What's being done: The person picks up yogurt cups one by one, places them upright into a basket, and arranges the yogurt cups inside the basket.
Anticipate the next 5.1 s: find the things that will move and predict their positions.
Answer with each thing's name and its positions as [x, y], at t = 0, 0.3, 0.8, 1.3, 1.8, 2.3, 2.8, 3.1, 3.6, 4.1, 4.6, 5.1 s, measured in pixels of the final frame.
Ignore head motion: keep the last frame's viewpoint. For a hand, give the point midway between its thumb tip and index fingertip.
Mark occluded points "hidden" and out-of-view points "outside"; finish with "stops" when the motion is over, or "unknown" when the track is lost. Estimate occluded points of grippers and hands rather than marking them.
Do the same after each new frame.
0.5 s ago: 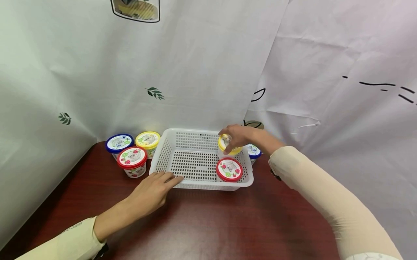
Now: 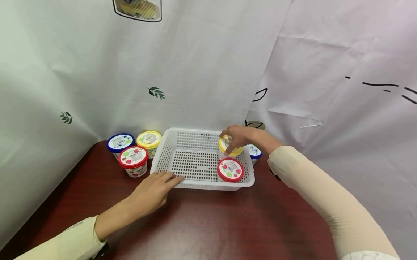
right hand: [219, 146] [218, 146] [217, 148] [217, 148] [217, 148] [216, 148] [220, 147] [223, 146] [230, 145] [234, 145] [237, 146] [241, 146]

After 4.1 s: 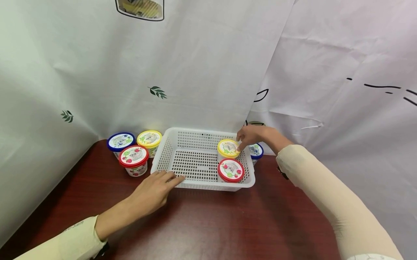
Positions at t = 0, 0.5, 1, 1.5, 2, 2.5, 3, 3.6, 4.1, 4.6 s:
right hand: [235, 146] [238, 146] [241, 147] [245, 148] [247, 149] [247, 150] [247, 151] [249, 154] [248, 154] [253, 157]

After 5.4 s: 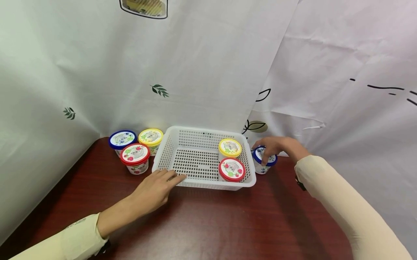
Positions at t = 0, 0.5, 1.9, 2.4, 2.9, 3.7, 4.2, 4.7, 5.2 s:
yogurt cup with blue lid: [263, 160] [265, 161] [265, 153] [266, 151] [267, 149] [267, 145] [265, 146] [260, 145] [255, 146]
right hand: [256, 159] [257, 159] [257, 150] [258, 148] [259, 146] [259, 141] [256, 142] [251, 142] [246, 144]

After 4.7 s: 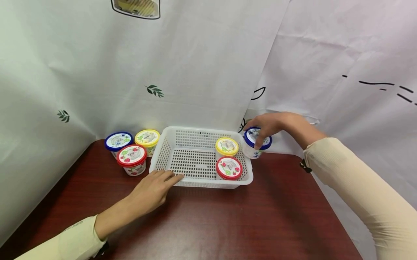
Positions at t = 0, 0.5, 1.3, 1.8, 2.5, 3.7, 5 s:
yogurt cup with blue lid: [256, 143] [251, 145] [243, 148] [238, 149] [230, 149] [213, 150] [205, 162]
right hand: [247, 140] [242, 142] [234, 147] [228, 147] [220, 148] [203, 150] [196, 163]

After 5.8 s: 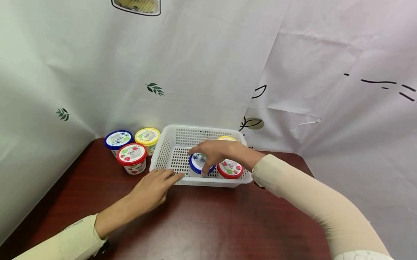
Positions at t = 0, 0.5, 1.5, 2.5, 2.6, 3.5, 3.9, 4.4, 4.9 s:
left hand: [171, 182] [171, 182] [175, 182] [172, 175] [170, 171] [154, 151] [146, 149] [138, 151] [138, 157]
right hand: [190, 166] [192, 169] [194, 167] [202, 163] [202, 163] [211, 173] [219, 180] [228, 183] [237, 185]

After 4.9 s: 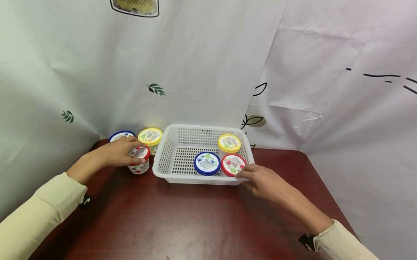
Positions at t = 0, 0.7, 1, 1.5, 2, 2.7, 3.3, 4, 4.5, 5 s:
yogurt cup with red lid: [137, 159] [139, 162] [138, 164] [138, 164] [138, 164] [134, 161] [132, 152] [134, 148] [137, 143] [138, 141]
left hand: [141, 156] [139, 162] [140, 165] [142, 166] [143, 166] [139, 164] [138, 152] [139, 147] [141, 142] [144, 141]

